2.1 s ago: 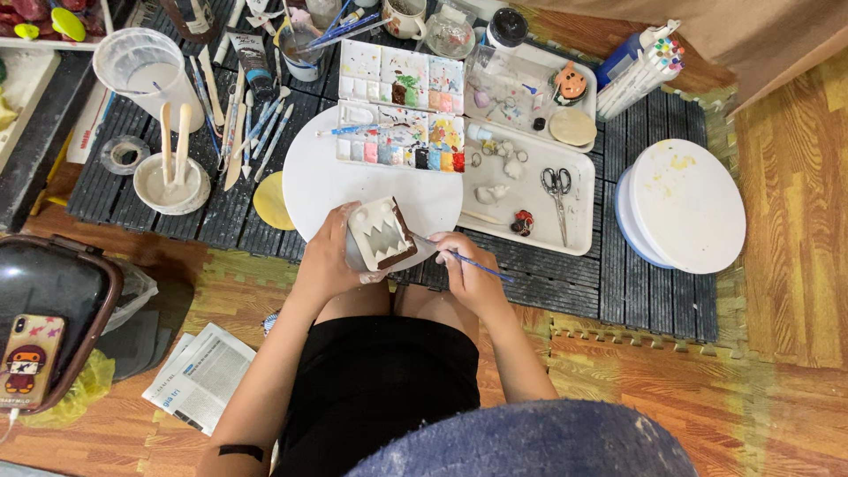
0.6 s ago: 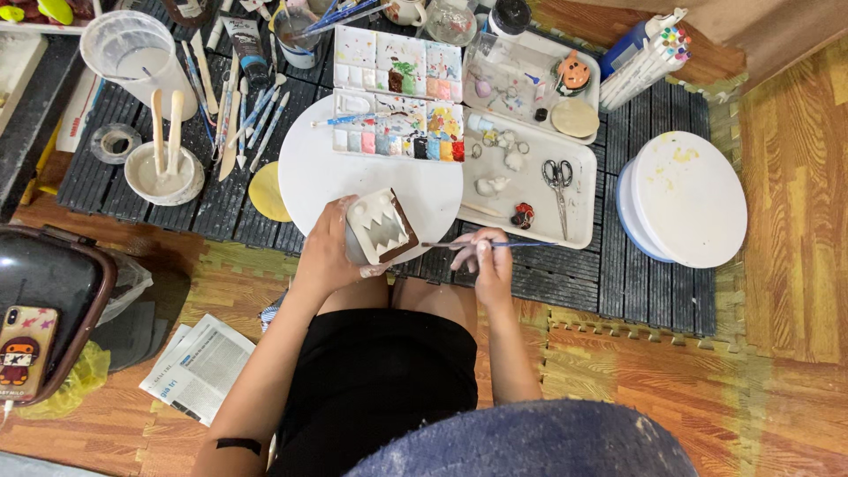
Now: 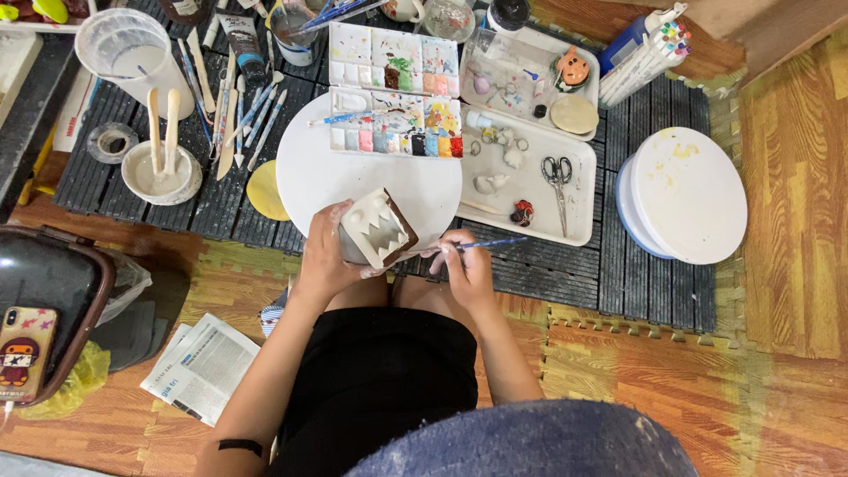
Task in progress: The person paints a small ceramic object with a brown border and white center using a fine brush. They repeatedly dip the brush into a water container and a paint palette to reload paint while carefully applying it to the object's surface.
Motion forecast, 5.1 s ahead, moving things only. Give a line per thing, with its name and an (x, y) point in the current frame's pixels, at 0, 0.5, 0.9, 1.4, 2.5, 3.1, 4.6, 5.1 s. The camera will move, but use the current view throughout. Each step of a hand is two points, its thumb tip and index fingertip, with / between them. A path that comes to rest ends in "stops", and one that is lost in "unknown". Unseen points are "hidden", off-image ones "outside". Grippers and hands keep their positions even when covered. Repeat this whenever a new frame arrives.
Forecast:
fine blue-handled paintbrush: (469, 245) (470, 245) (478, 245) (446, 293) (459, 282) (462, 269) (445, 245) (467, 248)
right hand: (447, 245)/(442, 246) (449, 244)/(444, 243) (460, 240)/(459, 237) (429, 275)/(429, 272) (438, 265)/(438, 264) (446, 263)/(440, 260) (433, 239)/(428, 231) (448, 242)/(444, 236)

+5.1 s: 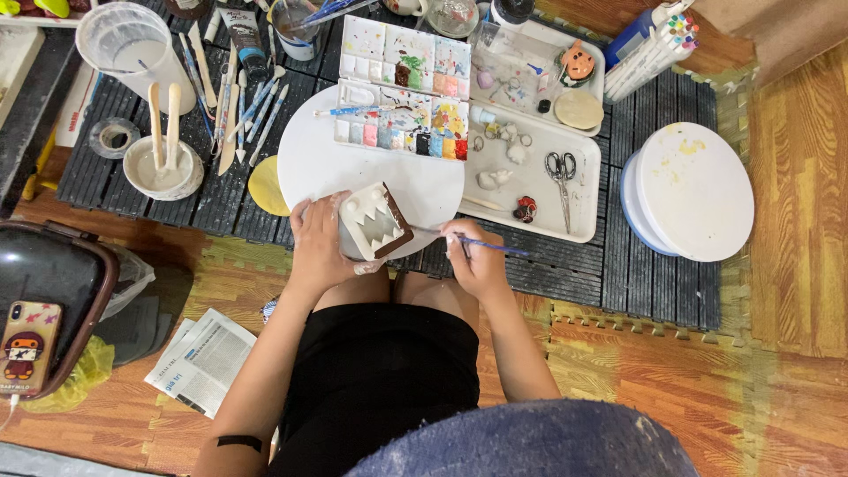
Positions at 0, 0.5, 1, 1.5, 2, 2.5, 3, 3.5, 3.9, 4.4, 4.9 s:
fine blue-handled paintbrush: (469, 241) (467, 241) (450, 241) (460, 248) (465, 268) (460, 274) (480, 248) (485, 220) (490, 213) (487, 205) (458, 282)
left hand: (383, 263)/(347, 193) (380, 266)/(347, 193) (384, 268)/(345, 194) (382, 265)/(348, 193) (383, 263)/(347, 194) (394, 264)/(338, 202) (384, 264)/(348, 189) (386, 266)/(364, 193) stops
right hand: (450, 236)/(445, 230) (450, 236)/(446, 231) (432, 234)/(432, 228) (442, 240)/(440, 236) (445, 258)/(444, 252) (445, 260)/(442, 258) (467, 243)/(460, 246) (470, 217)/(461, 224) (477, 209)/(467, 213) (472, 199)/(464, 205) (445, 271)/(441, 269)

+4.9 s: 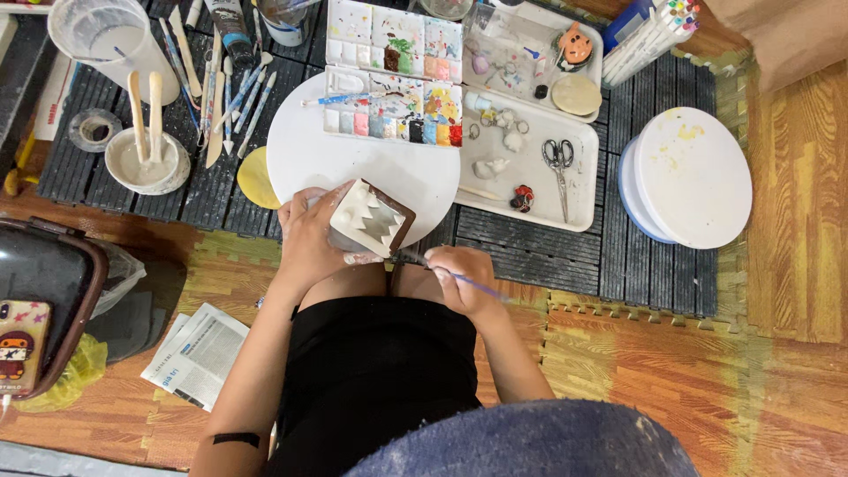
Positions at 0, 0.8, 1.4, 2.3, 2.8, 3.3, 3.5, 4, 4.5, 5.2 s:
fine blue-handled paintbrush: (453, 276) (483, 235) (485, 224) (489, 226) (490, 196) (452, 69) (436, 67) (466, 107) (449, 237) (470, 234)
left hand: (380, 261)/(354, 184) (380, 256)/(356, 184) (379, 256)/(356, 185) (377, 262)/(357, 195) (364, 256)/(339, 196) (378, 252)/(345, 193) (375, 251)/(342, 192) (370, 254)/(339, 194) stops
right hand: (440, 265)/(436, 263) (470, 228)/(457, 229) (474, 219)/(462, 217) (478, 217)/(472, 212) (484, 194)/(488, 184) (442, 62)/(445, 61) (432, 64)/(433, 58) (454, 111)/(458, 97) (444, 230)/(440, 233) (463, 224)/(458, 228)

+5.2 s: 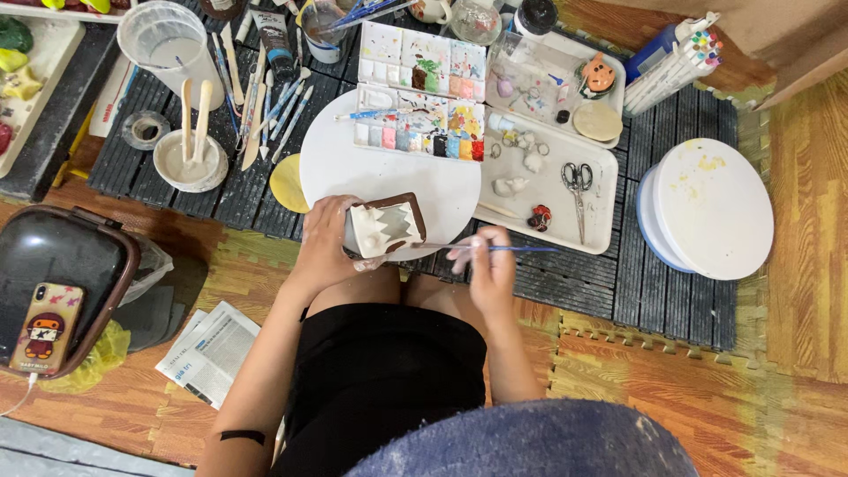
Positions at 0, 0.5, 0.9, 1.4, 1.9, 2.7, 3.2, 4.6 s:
fine blue-handled paintbrush: (485, 248) (495, 246) (499, 244) (491, 236) (482, 236) (461, 238) (497, 230) (482, 196)
right hand: (478, 237)/(473, 242) (489, 235)/(484, 239) (494, 232)/(490, 236) (496, 227)/(488, 230) (486, 227)/(479, 234) (455, 232)/(452, 236) (495, 222)/(489, 225) (475, 190)/(463, 199)

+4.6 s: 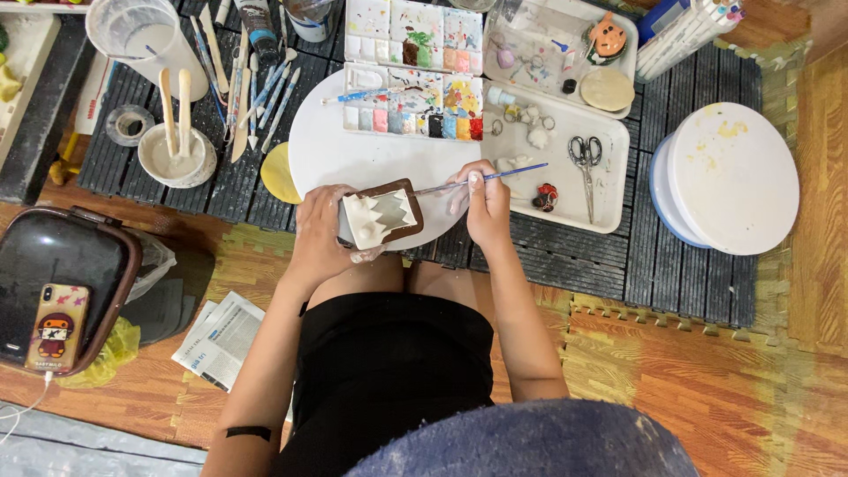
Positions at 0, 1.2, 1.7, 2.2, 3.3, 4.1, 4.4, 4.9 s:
right hand: (474, 171)/(462, 181) (485, 186)/(473, 199) (481, 171)/(473, 185) (471, 163)/(464, 179) (480, 161)/(469, 171) (471, 156)/(457, 169) (472, 158)/(460, 169) (455, 170)/(446, 179)

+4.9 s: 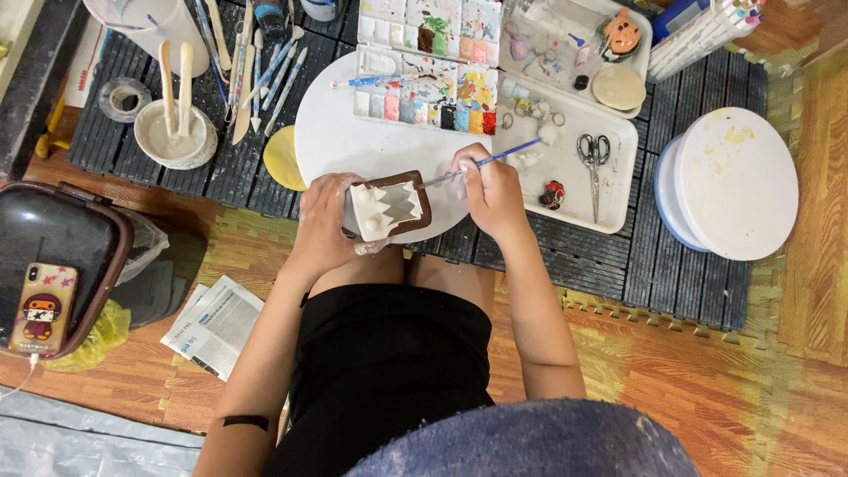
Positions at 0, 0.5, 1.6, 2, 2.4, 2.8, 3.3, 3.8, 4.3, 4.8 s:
fine blue-handled paintbrush: (482, 162) (470, 171) (477, 182) (479, 185) (476, 187) (471, 191) (473, 200) (470, 244) (479, 228) (479, 225)
right hand: (466, 159)/(456, 168) (456, 169)/(449, 172) (461, 181)/(454, 189) (466, 185)/(454, 190) (462, 185)/(452, 190) (457, 187)/(451, 192) (457, 191)/(453, 192) (450, 233)/(451, 230) (459, 214)/(455, 210) (463, 221)/(457, 220)

